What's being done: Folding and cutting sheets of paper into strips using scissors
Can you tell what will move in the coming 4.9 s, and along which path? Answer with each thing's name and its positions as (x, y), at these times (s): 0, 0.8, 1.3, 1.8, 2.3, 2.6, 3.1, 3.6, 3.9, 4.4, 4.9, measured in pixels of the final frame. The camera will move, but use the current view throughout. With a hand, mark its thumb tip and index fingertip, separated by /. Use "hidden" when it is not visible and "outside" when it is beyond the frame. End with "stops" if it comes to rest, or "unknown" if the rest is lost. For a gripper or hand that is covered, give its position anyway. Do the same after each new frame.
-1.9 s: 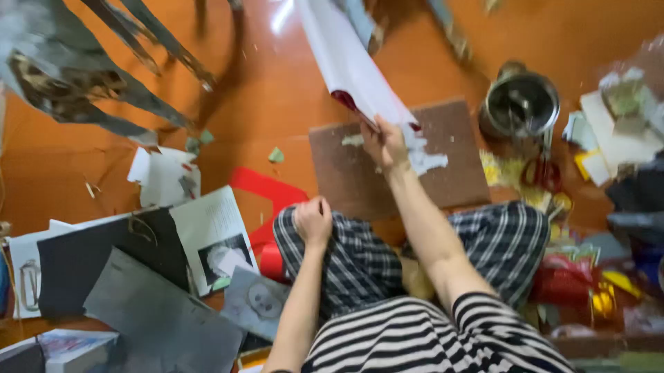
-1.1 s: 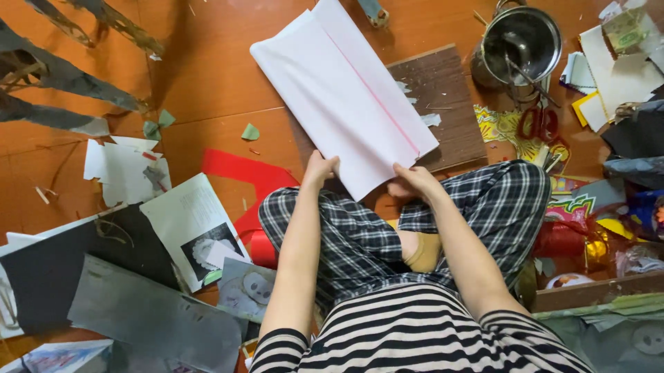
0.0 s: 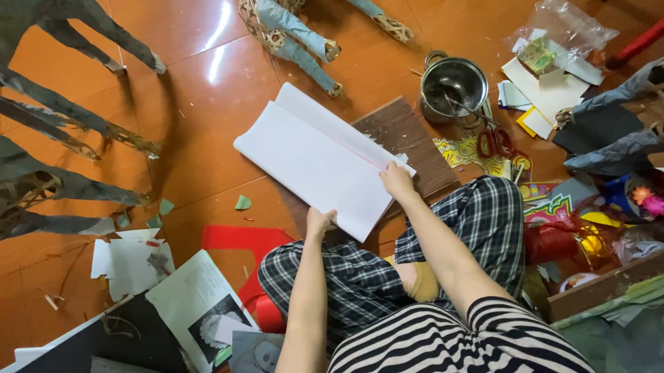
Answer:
large stack of red paper with white backing: (320, 159) (324, 159) (305, 177) (302, 182) (300, 184) (302, 184) (303, 190) (304, 185) (300, 185) (311, 142) (335, 130)
left hand: (333, 208)/(318, 208) (270, 192)/(270, 192) (272, 216)/(267, 206) (272, 217)/(258, 212) (273, 221)/(254, 214) (271, 223)/(251, 216) (301, 211)/(307, 203) (327, 209)/(316, 209) (331, 199)/(329, 206) (353, 209)/(341, 199) (344, 196)/(340, 195)
right hand: (378, 173)/(388, 170) (318, 233)/(323, 230) (426, 331)/(402, 362) (345, 220)/(346, 216) (368, 218)/(369, 216) (365, 231)/(364, 217) (377, 212)/(373, 210) (363, 221)/(359, 208) (353, 240)/(349, 210) (437, 137)/(431, 136) (370, 176)/(373, 156)

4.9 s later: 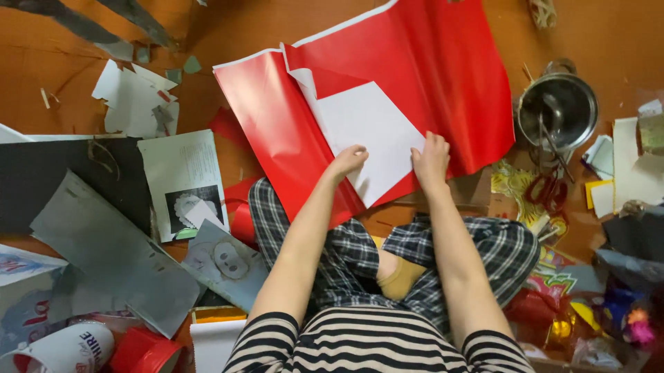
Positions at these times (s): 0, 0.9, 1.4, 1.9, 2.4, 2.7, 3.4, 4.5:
large stack of red paper with white backing: (415, 88) (372, 108) (372, 108) (372, 108) (372, 108) (374, 111) (389, 129) (391, 124)
folded red sheet with white backing: (368, 135) (361, 142) (306, 132) (301, 137) (307, 140) (303, 135) (323, 149) (322, 144)
left hand: (373, 154)/(367, 150) (293, 83)/(280, 67) (236, 77)/(237, 70) (235, 65)/(219, 64) (228, 77)/(235, 90) (242, 113)/(257, 111) (294, 173)/(288, 160) (288, 171)/(285, 159)
right hand: (411, 151)/(427, 132) (411, 160)/(420, 157) (347, 211)/(345, 206) (313, 232)/(316, 230) (312, 233)/(311, 229) (311, 215)/(309, 209) (314, 225)/(320, 218) (319, 222)/(327, 219)

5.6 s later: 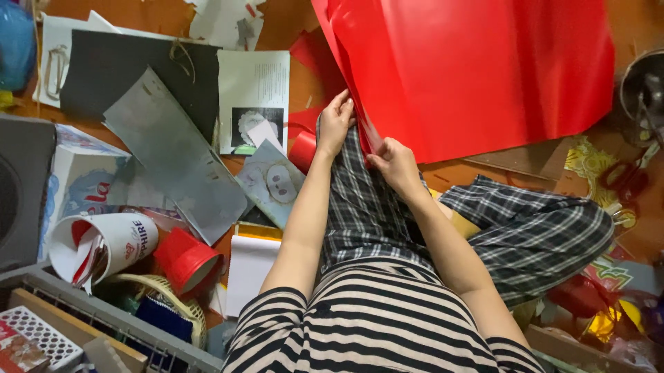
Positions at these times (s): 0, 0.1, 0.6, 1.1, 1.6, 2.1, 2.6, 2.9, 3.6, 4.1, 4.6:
large stack of red paper with white backing: (467, 73) (465, 66) (345, 78) stops
folded red sheet with white backing: (394, 73) (391, 71) (390, 65) (374, 62) (372, 57) (367, 57) (363, 69) (358, 66) (399, 63) (449, 49) (449, 53)
left hand: (350, 100)/(346, 89) (351, 101)/(344, 89) (346, 93)/(339, 79) (362, 27)/(324, 20) (323, 23)/(319, 21) (319, 13)/(311, 19) (317, 17)/(309, 25) (322, 18)/(317, 18) outside (447, 19)/(437, 9) (417, 69)/(413, 45)
right hand: (367, 160)/(379, 156) (367, 160)/(378, 158) (383, 138)/(392, 145) (360, 144)/(367, 152) (338, 137)/(337, 131) (337, 130)/(348, 134) (338, 66)/(337, 49) (361, 67)/(361, 45) (404, 150)/(419, 126) (445, 142)/(432, 148) (441, 140)/(437, 147)

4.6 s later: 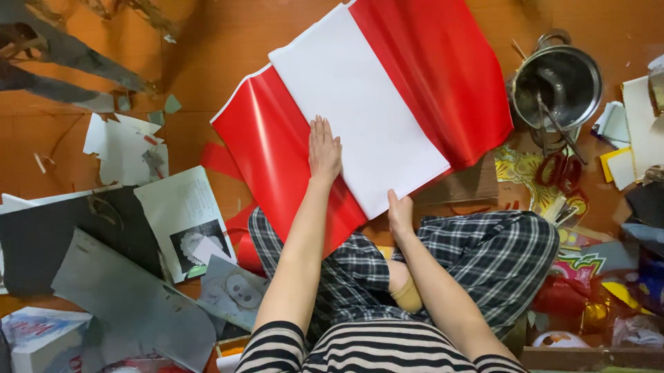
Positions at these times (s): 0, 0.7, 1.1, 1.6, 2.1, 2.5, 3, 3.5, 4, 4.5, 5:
folded red sheet with white backing: (360, 112) (358, 114) (357, 115) (355, 112) (354, 113) (348, 112) (343, 113) (346, 109) stops
left hand: (338, 138)/(325, 119) (340, 138)/(326, 120) (343, 137)/(327, 119) (341, 136)/(327, 117) (341, 134)/(327, 116) (342, 133)/(324, 115) (318, 104)/(298, 86) (312, 46)/(300, 25) (321, 36)/(322, 28) (306, 105)/(295, 90) (318, 120)/(296, 106)
right hand: (391, 187)/(391, 192) (407, 187)/(407, 189) (408, 188)/(409, 190) (408, 189)/(409, 192) (413, 186)/(412, 193) (400, 180)/(408, 177) (341, 195)/(333, 175) (339, 190)/(334, 167) (338, 188)/(331, 164) (335, 186)/(329, 166) (455, 152)/(457, 152)

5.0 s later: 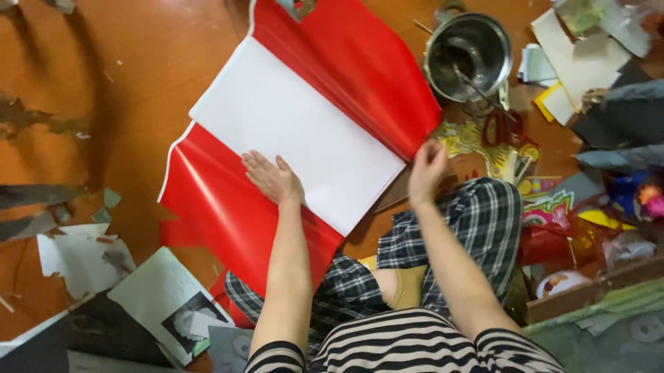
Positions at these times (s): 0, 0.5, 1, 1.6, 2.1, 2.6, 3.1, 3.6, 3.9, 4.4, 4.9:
folded red sheet with white backing: (298, 135) (302, 124) (293, 130) (325, 132) (296, 142) (285, 133) (278, 135) (283, 137) (287, 130) (277, 130) (279, 130)
left hand: (279, 156)/(252, 150) (287, 161)/(253, 162) (295, 166)/(289, 161) (284, 190)/(276, 181) (299, 173)/(293, 167) (284, 175)/(283, 171) (279, 175)/(281, 169) (274, 181)/(276, 171) (271, 168)/(276, 171) (262, 165)/(266, 174) (269, 165)/(255, 166)
right hand: (423, 145)/(425, 144) (375, 176)/(370, 174) (382, 164)/(363, 193) (449, 114)/(429, 109) (355, 237)/(313, 194) (346, 202)/(318, 203) (345, 193)/(319, 188) (341, 199)/(315, 194) (340, 221)/(322, 198) (276, 93)/(282, 63) (328, 153)/(330, 125)

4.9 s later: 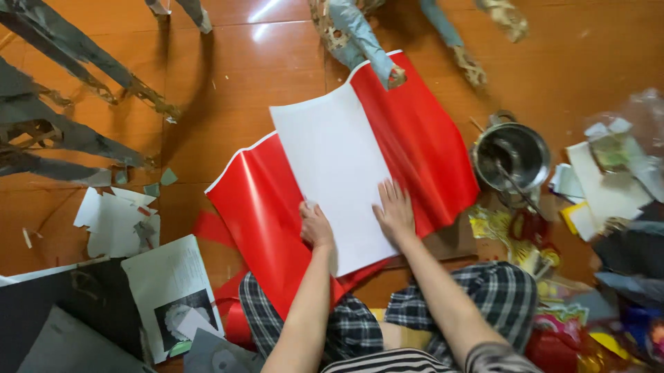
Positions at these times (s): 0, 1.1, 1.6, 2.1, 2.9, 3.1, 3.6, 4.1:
large stack of red paper with white backing: (399, 145) (351, 162) (354, 164) (368, 157) (378, 144) (371, 158) (367, 182) (317, 210)
folded red sheet with white backing: (337, 176) (170, 341) (190, 357) (192, 350) stops
left hand: (316, 205)/(303, 202) outside outside (305, 233)/(300, 226) (370, 235)/(358, 232) (358, 247)/(352, 233) (328, 281)/(326, 265) (303, 267)/(313, 259)
right hand: (372, 206)/(379, 183) (403, 238)/(407, 227) (397, 245)/(400, 234) (392, 249)/(391, 239) (374, 269)/(385, 264) (366, 269)/(377, 281) (443, 214)/(444, 206) (353, 295)/(336, 277)

